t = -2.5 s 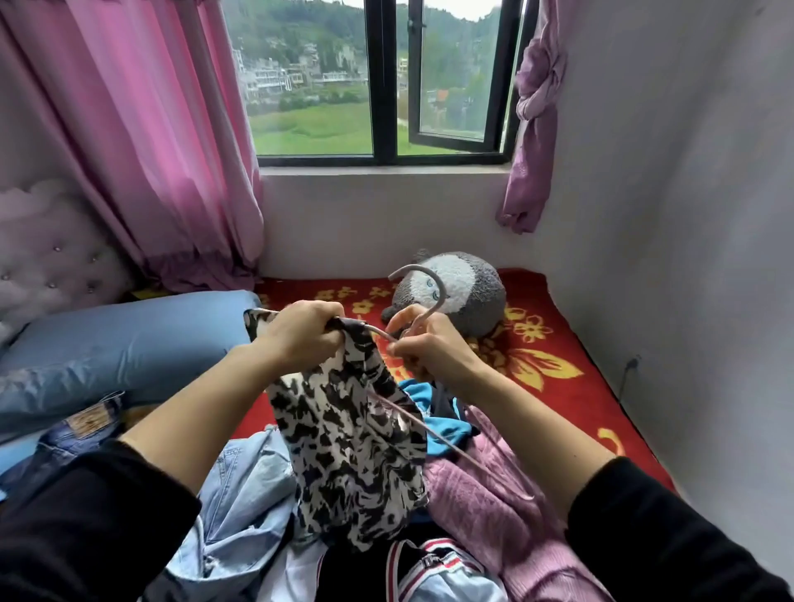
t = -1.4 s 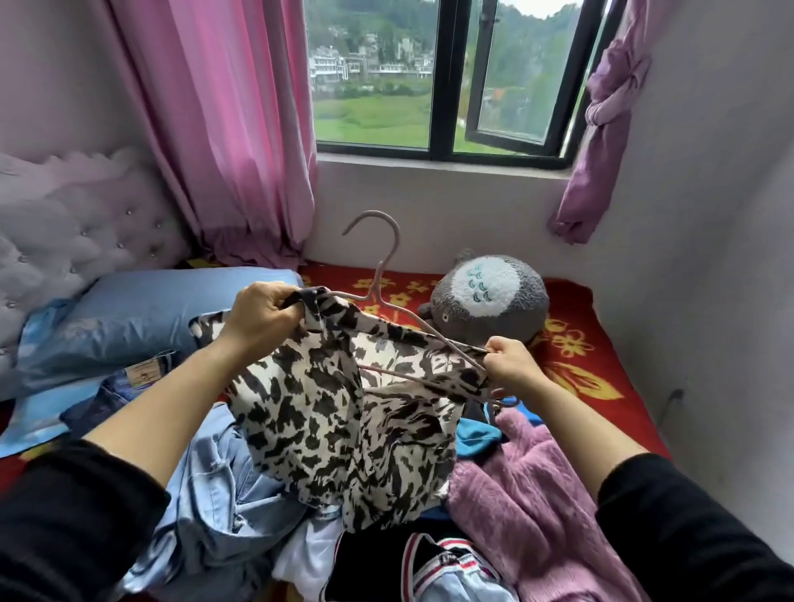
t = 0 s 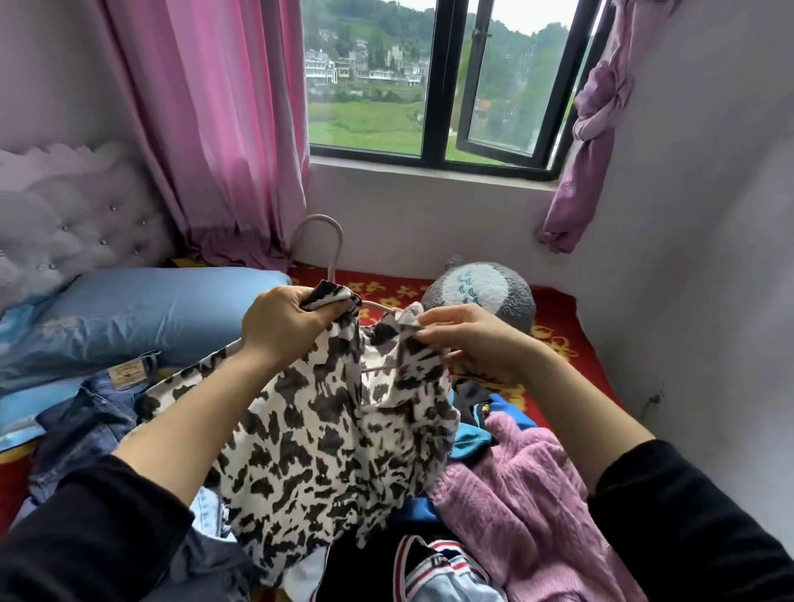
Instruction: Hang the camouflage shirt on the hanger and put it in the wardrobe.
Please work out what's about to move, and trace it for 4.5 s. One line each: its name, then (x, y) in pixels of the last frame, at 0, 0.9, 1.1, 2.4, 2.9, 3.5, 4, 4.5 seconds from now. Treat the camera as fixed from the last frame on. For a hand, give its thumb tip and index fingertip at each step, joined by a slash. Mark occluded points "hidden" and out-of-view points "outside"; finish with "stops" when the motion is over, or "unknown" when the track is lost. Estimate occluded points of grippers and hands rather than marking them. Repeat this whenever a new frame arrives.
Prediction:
camouflage shirt: (329, 428) (329, 389) (323, 444) hidden hidden hidden hidden hidden
pink hanger: (347, 317) (324, 216) (301, 259) hidden hidden hidden hidden hidden
left hand: (351, 294)/(335, 313) (99, 331)/(81, 331) outside unknown
right hand: (415, 339)/(410, 335) (371, 177)/(379, 198) (353, 201)/(359, 208) unknown

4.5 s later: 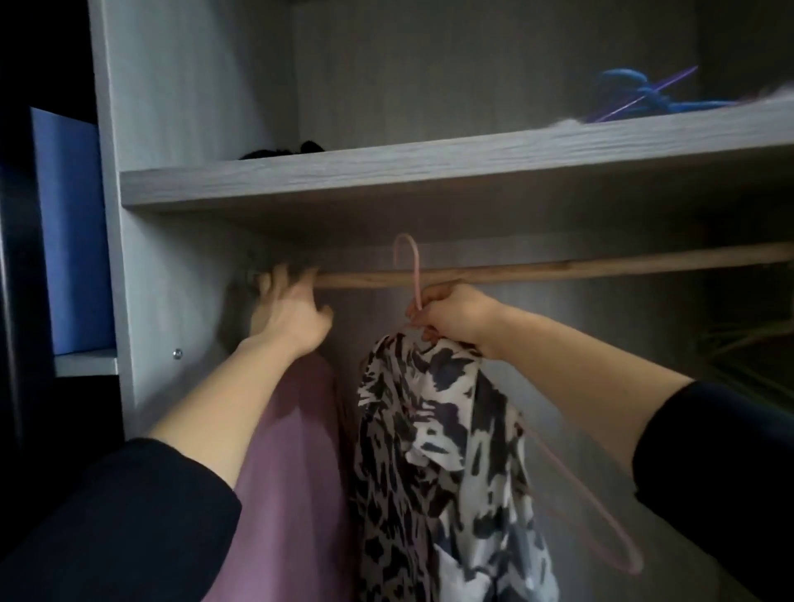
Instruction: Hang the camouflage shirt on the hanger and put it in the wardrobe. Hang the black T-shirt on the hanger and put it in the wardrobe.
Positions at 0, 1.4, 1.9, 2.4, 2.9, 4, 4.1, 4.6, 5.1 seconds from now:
camouflage shirt: (440, 478) (377, 501) (377, 501) hidden hidden hidden hidden hidden hidden
pink hanger: (428, 354) (331, 354) hidden hidden hidden hidden hidden hidden hidden
left hand: (328, 305)/(312, 261) (460, 294)/(459, 250) (610, 307)/(618, 250) (606, 311)/(610, 253) (638, 331)/(625, 266) unknown
right hand: (417, 317)/(407, 320) (513, 350)/(509, 329) (793, 342)/(793, 320) (771, 310)/(782, 315) outside unknown

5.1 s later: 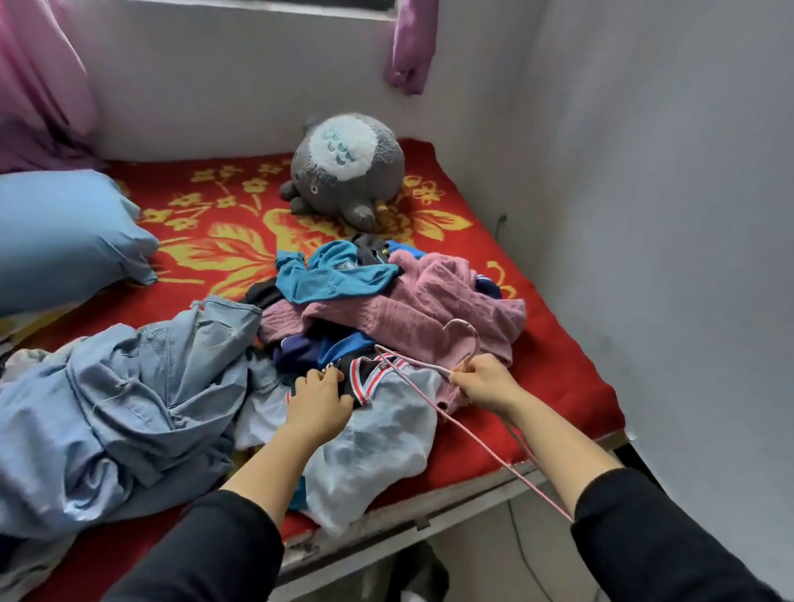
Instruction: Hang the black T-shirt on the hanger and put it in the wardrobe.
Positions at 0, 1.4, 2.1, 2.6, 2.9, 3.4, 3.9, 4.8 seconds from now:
pink hanger: (453, 397) (347, 205) (416, 126) (457, 156) (439, 92) outside (322, 58) outside
black number 23 T-shirt: (354, 376) (364, 229) (358, 188) (367, 196) (369, 222) (364, 207) (329, 203) (372, 187)
left hand: (343, 395)/(337, 376) (317, 142)/(332, 143) (281, 132)/(290, 124) (310, 9)/(315, 19) (334, 38)/(334, 51) (323, 14)/(331, 23) outside outside
right hand: (456, 380)/(459, 390) (333, 192)/(347, 204) (404, 58)/(407, 67) (426, 97)/(442, 111) (476, 20)/(454, 38) outside (356, 17)/(369, 34) outside

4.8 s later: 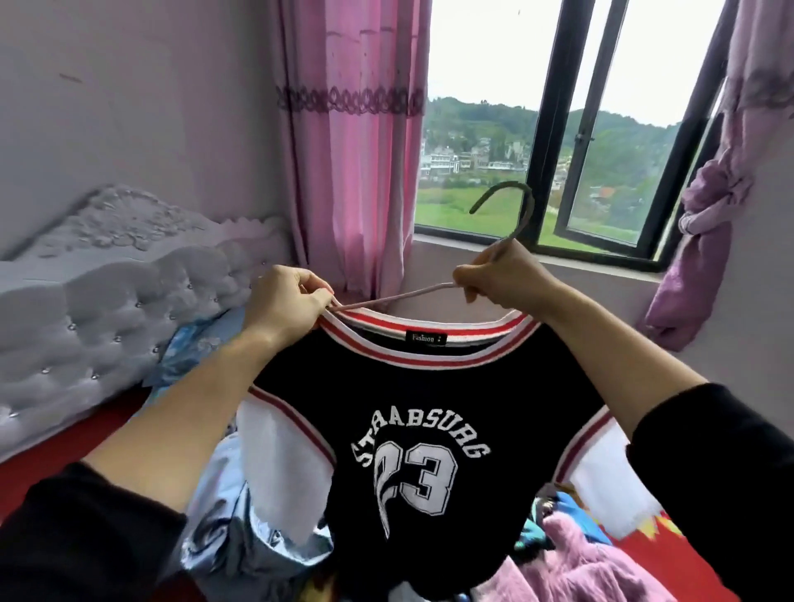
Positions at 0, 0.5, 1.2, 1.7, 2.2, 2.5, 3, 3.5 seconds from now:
pink hanger: (471, 304) (286, 291) hidden hidden hidden hidden hidden hidden
black number 23 T-shirt: (422, 453) (303, 514) hidden hidden hidden hidden hidden hidden
left hand: (325, 293)/(333, 301) (132, 328)/(120, 339) unknown
right hand: (453, 276)/(464, 298) (250, 237)/(267, 258) unknown

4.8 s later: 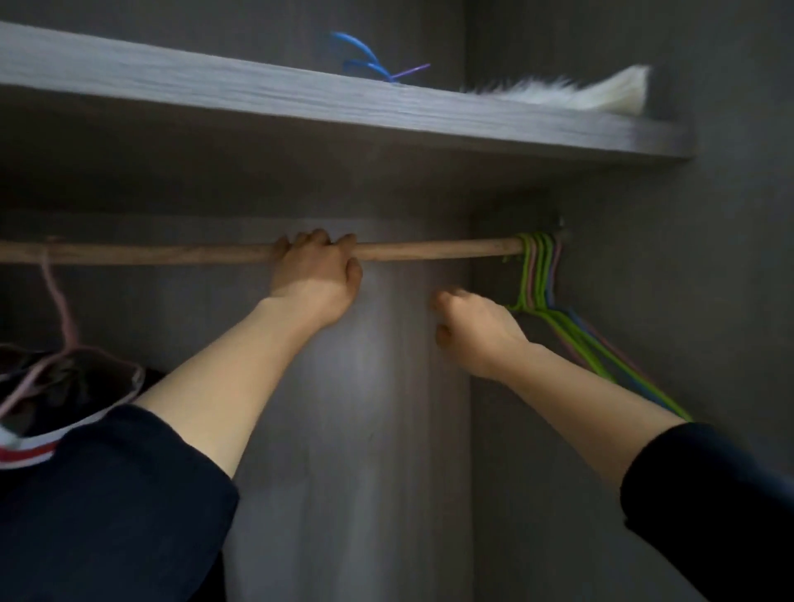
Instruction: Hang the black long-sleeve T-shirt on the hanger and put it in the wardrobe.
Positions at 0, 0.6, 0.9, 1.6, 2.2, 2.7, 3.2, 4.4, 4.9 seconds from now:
green hanger: (533, 329) (523, 345) (506, 338) (625, 554) hidden hidden hidden hidden hidden
left hand: (352, 256)/(350, 230) (354, 250)/(348, 243) (355, 251)/(349, 242) (494, 393)/(493, 355) unknown
right hand: (440, 321)/(434, 305) (517, 310)/(523, 306) (471, 283)/(479, 278) (584, 453)/(578, 454) unknown

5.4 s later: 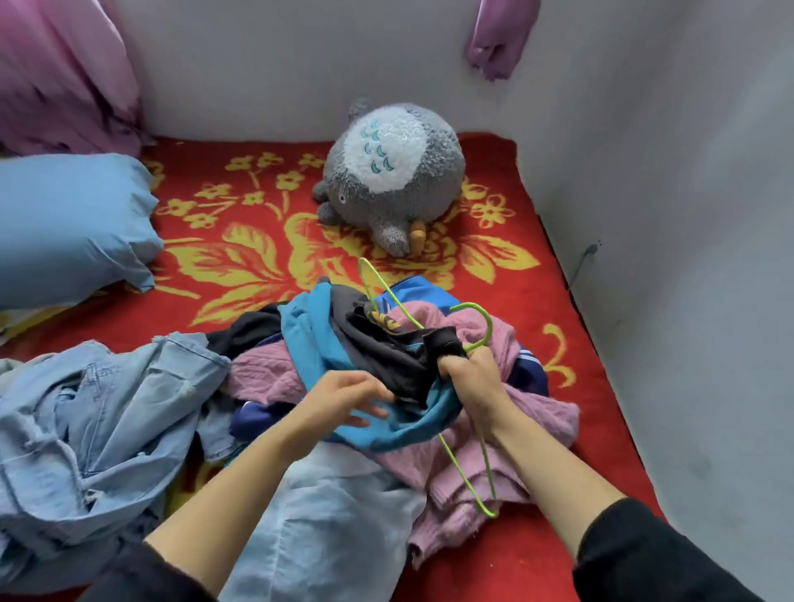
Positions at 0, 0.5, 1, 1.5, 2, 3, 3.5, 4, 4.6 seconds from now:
green hanger: (440, 372) (501, 440) (347, 373) (326, 221) outside hidden (112, 5) hidden hidden
black and teal long-sleeve T-shirt: (366, 366) (387, 431) (273, 505) (230, 395) (193, 174) (239, 365) (188, 371) (168, 471) hidden
left hand: (385, 389)/(390, 397) (359, 363)/(354, 372) (282, 400)/(313, 395) (120, 365)/(121, 390) unknown
right hand: (441, 371)/(446, 369) (468, 429)/(481, 436) (331, 428)/(318, 410) (278, 154)/(292, 181) unknown

